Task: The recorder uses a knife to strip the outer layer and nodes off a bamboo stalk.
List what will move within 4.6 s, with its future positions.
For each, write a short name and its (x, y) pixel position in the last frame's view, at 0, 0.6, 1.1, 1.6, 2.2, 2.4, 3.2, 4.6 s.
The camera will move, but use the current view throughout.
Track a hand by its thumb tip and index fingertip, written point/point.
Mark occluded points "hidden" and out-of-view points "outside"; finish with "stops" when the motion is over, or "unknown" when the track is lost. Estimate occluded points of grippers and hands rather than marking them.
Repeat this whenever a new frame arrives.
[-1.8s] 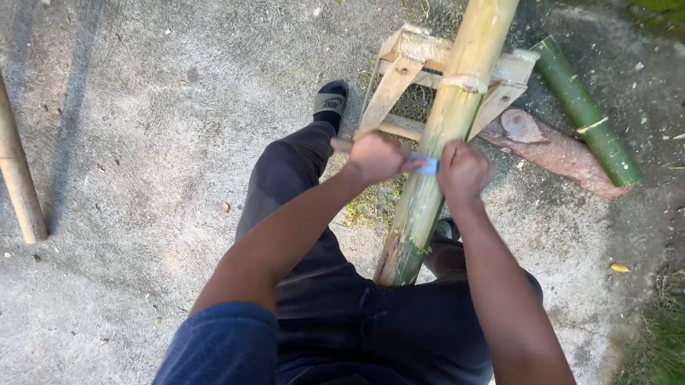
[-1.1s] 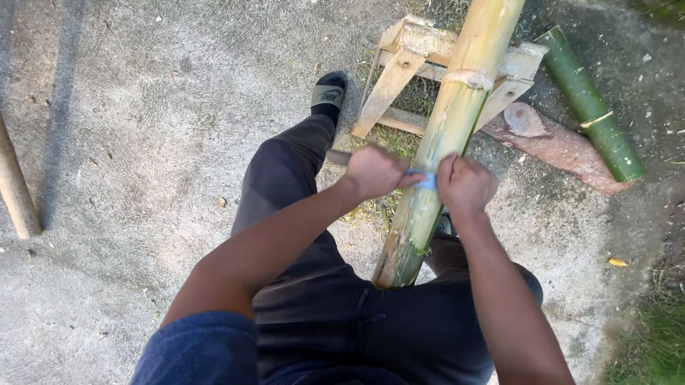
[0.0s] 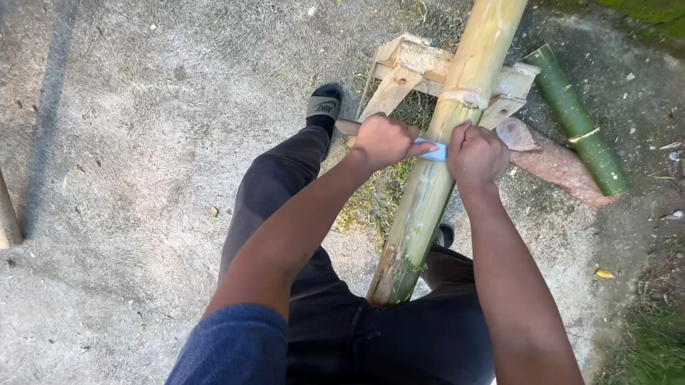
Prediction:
steel knife with dark handle: (418, 148) (410, 157) (410, 161) (402, 194) (404, 186) (397, 214) (396, 223) (392, 223)
left hand: (431, 154)/(401, 145) (422, 163)/(393, 156) (423, 165)/(393, 158) (409, 194)/(381, 188) (412, 196)/(382, 190) (406, 217)/(379, 207) (402, 228)/(374, 220) (394, 229)/(370, 219)
right hand: (465, 120)/(462, 146) (452, 131)/(452, 155) (455, 133)/(456, 157) (441, 170)/(443, 189) (445, 158)/(446, 178) (435, 189)/(436, 208) (434, 200)/(433, 218) (422, 200)/(428, 218)

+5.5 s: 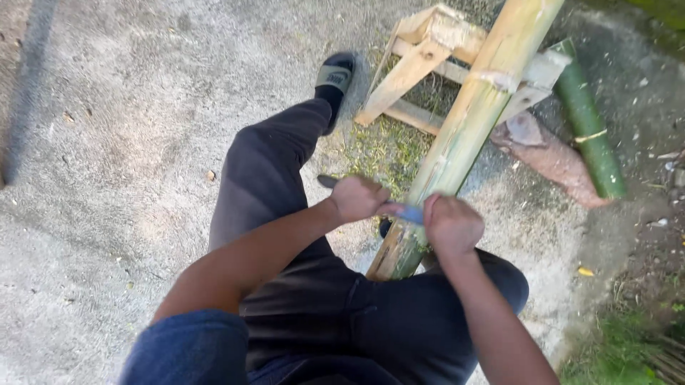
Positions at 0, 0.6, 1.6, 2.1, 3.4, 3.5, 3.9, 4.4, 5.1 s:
right hand: (435, 194)/(438, 213) (439, 192)/(442, 209) (430, 207)/(433, 222) (440, 193)/(441, 211) (446, 195)/(447, 214) (440, 199)/(441, 219) (440, 204)/(441, 219) (439, 210)/(438, 230) (445, 199)/(444, 220)

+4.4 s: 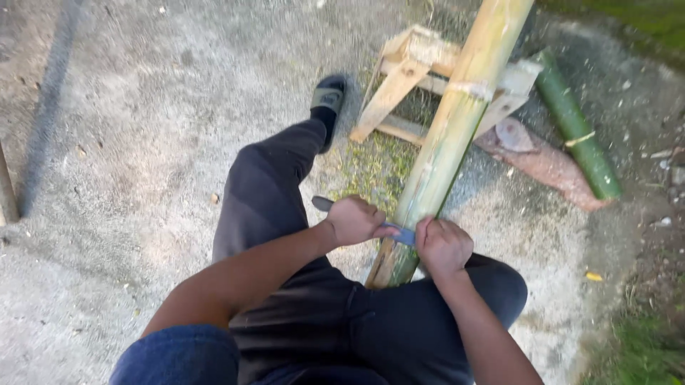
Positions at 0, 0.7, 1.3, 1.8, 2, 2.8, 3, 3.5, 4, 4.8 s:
right hand: (429, 215)/(431, 235) (434, 205)/(436, 225) (431, 204)/(432, 226) (430, 203)/(433, 222) (429, 204)/(431, 221) (430, 207)/(432, 224) (426, 212)/(430, 230) (424, 205)/(428, 223) (425, 201)/(429, 218) (438, 202)/(438, 223)

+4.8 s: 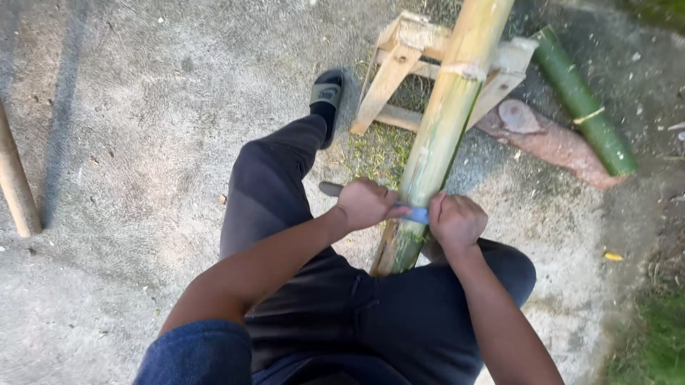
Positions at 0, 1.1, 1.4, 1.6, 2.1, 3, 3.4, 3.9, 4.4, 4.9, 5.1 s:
left hand: (404, 216)/(384, 205) (401, 217)/(381, 200) (401, 215)/(381, 200) (396, 214)/(372, 200) (396, 216)/(369, 206) (397, 215)/(372, 204) (397, 217)/(371, 208) (397, 219)/(371, 209) (399, 219)/(372, 210) (402, 219)/(381, 205) (403, 219)/(377, 206)
right hand: (440, 191)/(442, 212) (438, 190)/(437, 206) (438, 191)/(438, 206) (429, 200)/(431, 221) (429, 195)/(430, 215) (431, 197)/(432, 215) (429, 194)/(431, 214) (430, 196)/(431, 213) (432, 196)/(435, 213) stops

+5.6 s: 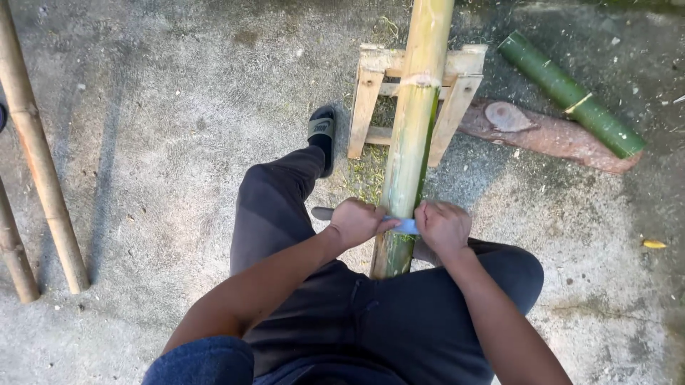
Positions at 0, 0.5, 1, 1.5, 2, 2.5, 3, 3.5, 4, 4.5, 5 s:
steel knife with dark handle: (392, 225) (469, 136) (508, 206) (511, 190) (499, 178) (460, 135) (426, 116) (421, 137) (413, 150) (428, 126) (417, 146)
left hand: (398, 226)/(374, 219) (459, 151)/(460, 166) (417, 263)/(403, 202) (455, 271)/(450, 261) (431, 205)/(434, 168) (431, 149)/(385, 134) (432, 153)/(383, 135) (431, 155)/(384, 137) (429, 155)/(382, 138) stops
right hand: (421, 201)/(425, 213) (446, 201)/(438, 195) (488, 199)/(485, 201) (486, 192)/(487, 208) (477, 188)/(473, 192) (453, 162)/(454, 182) (427, 133)/(461, 131) (428, 142)/(460, 146) (423, 149)/(451, 153) (433, 144)/(460, 152) (424, 153)/(450, 151)

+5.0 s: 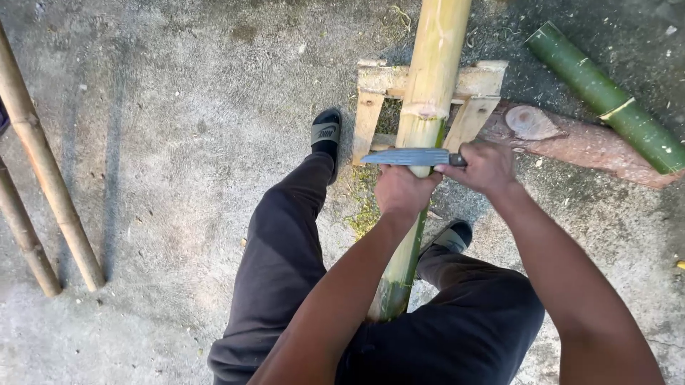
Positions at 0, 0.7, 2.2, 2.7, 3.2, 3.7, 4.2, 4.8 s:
steel knife with dark handle: (430, 158) (429, 146) (425, 134) (428, 141) (442, 120) (436, 137) (434, 125) (432, 133)
right hand: (438, 168)/(469, 165) (440, 153)/(476, 153) (432, 150)/(471, 152) (438, 145)/(470, 142) (445, 145)/(481, 150) (438, 154)/(473, 155) (442, 149)/(480, 149) (433, 152)/(473, 152)

